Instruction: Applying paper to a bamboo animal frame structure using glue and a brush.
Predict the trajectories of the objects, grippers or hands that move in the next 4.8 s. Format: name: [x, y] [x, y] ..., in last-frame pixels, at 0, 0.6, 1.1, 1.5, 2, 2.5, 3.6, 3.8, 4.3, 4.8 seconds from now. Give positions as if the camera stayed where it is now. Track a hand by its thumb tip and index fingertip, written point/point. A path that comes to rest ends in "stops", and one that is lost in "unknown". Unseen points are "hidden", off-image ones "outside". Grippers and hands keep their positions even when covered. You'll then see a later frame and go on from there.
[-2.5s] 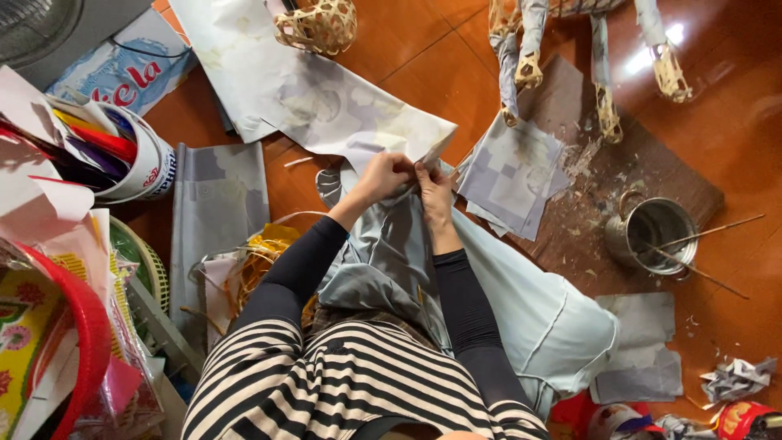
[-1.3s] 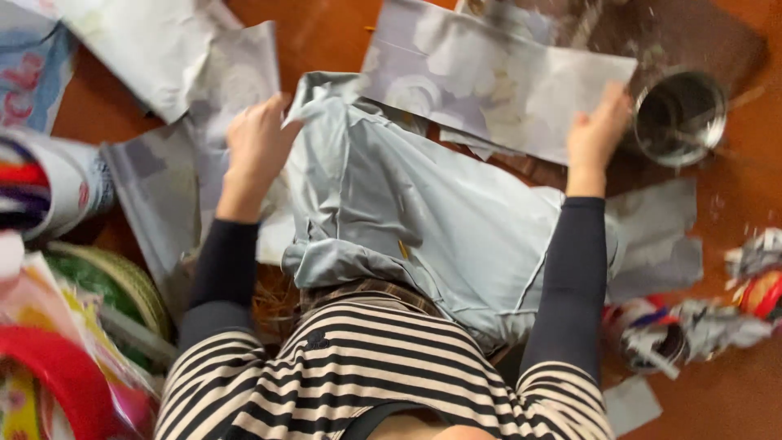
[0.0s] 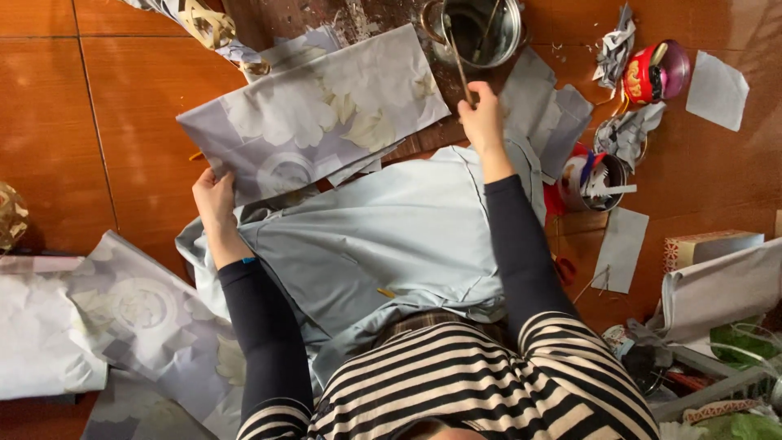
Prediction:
rectangular floral paper piece: [315, 116] [310, 119] [317, 125] [311, 127] [309, 119] [313, 115] [323, 109] [323, 108] [325, 108] [320, 100]
thin wooden glue brush: [461, 71] [368, 179] [416, 105] [414, 148] [398, 100] [375, 174] [472, 65] [464, 67] [314, 166] [220, 181]
left hand: [232, 172]/[234, 171] [223, 170]/[222, 161] [228, 172]/[224, 162] [232, 175]/[225, 162] [230, 177]/[222, 165] [229, 175]/[220, 161] [227, 168]/[222, 160] [229, 166]/[225, 159] [250, 164]/[246, 154] [243, 166]/[254, 163]
right hand: [463, 98]/[466, 84] [378, 202]/[374, 187] [416, 128]/[424, 108] [407, 167]/[412, 162] [400, 121]/[402, 101] [421, 190]/[413, 179] [469, 99]/[475, 84] [467, 94]/[459, 92] [366, 166]/[350, 155] [295, 180]/[269, 167]

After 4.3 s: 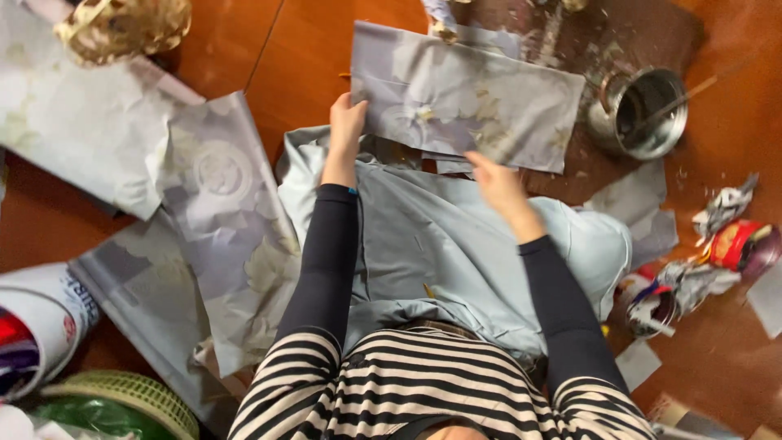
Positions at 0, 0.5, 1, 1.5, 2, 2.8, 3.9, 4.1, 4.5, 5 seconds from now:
rectangular floral paper piece: [462, 98] [449, 86] [454, 93] [465, 91] [468, 90] [476, 98] [414, 99] stops
thin wooden glue brush: [455, 142] [364, 101] [461, 164] [425, 75] [431, 125] [525, 164] [616, 174] stops
bamboo animal frame with papered legs: [446, 17] [446, 17] [446, 17] [446, 17] hidden hidden outside outside outside [496, 100]
left hand: [365, 100]/[364, 90] [356, 98]/[365, 101] [352, 98]/[357, 100] [346, 92]/[353, 95] [350, 93]/[356, 88] [345, 93]/[348, 83] [323, 72]/[318, 68] [325, 71]/[321, 66] [385, 77]/[380, 60] [419, 132]/[413, 104]
right hand: [475, 168]/[468, 151] [405, 140]/[392, 115] [487, 195]/[483, 183] [439, 112]/[434, 97] [446, 161]/[444, 146] [526, 195]/[522, 187] outside outside outside [527, 161]/[547, 109]

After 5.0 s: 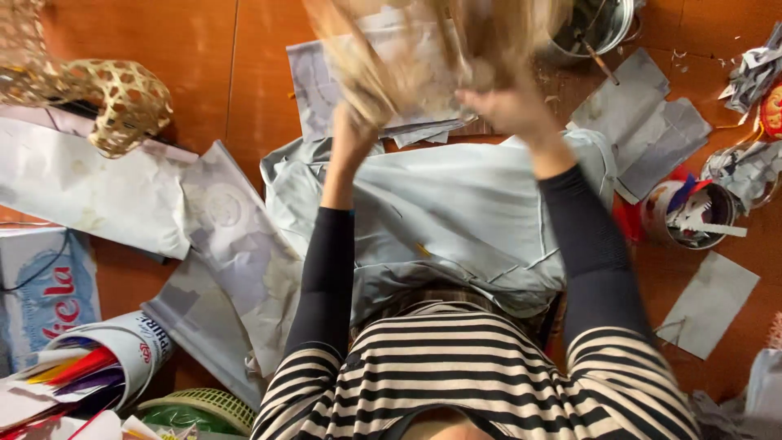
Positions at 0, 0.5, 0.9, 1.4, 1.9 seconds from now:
bamboo animal frame with papered legs: [440, 49] [466, 61] [463, 88] [470, 104] [491, 76]
left hand: [387, 112]/[371, 89] [398, 128]/[398, 119] [408, 135]/[398, 105] [409, 137]/[397, 107] [403, 148]/[388, 102]
right hand: [456, 91]/[459, 31] [455, 109]/[463, 84] [452, 130]/[464, 105] [460, 127]/[460, 117] [499, 129]/[497, 108]

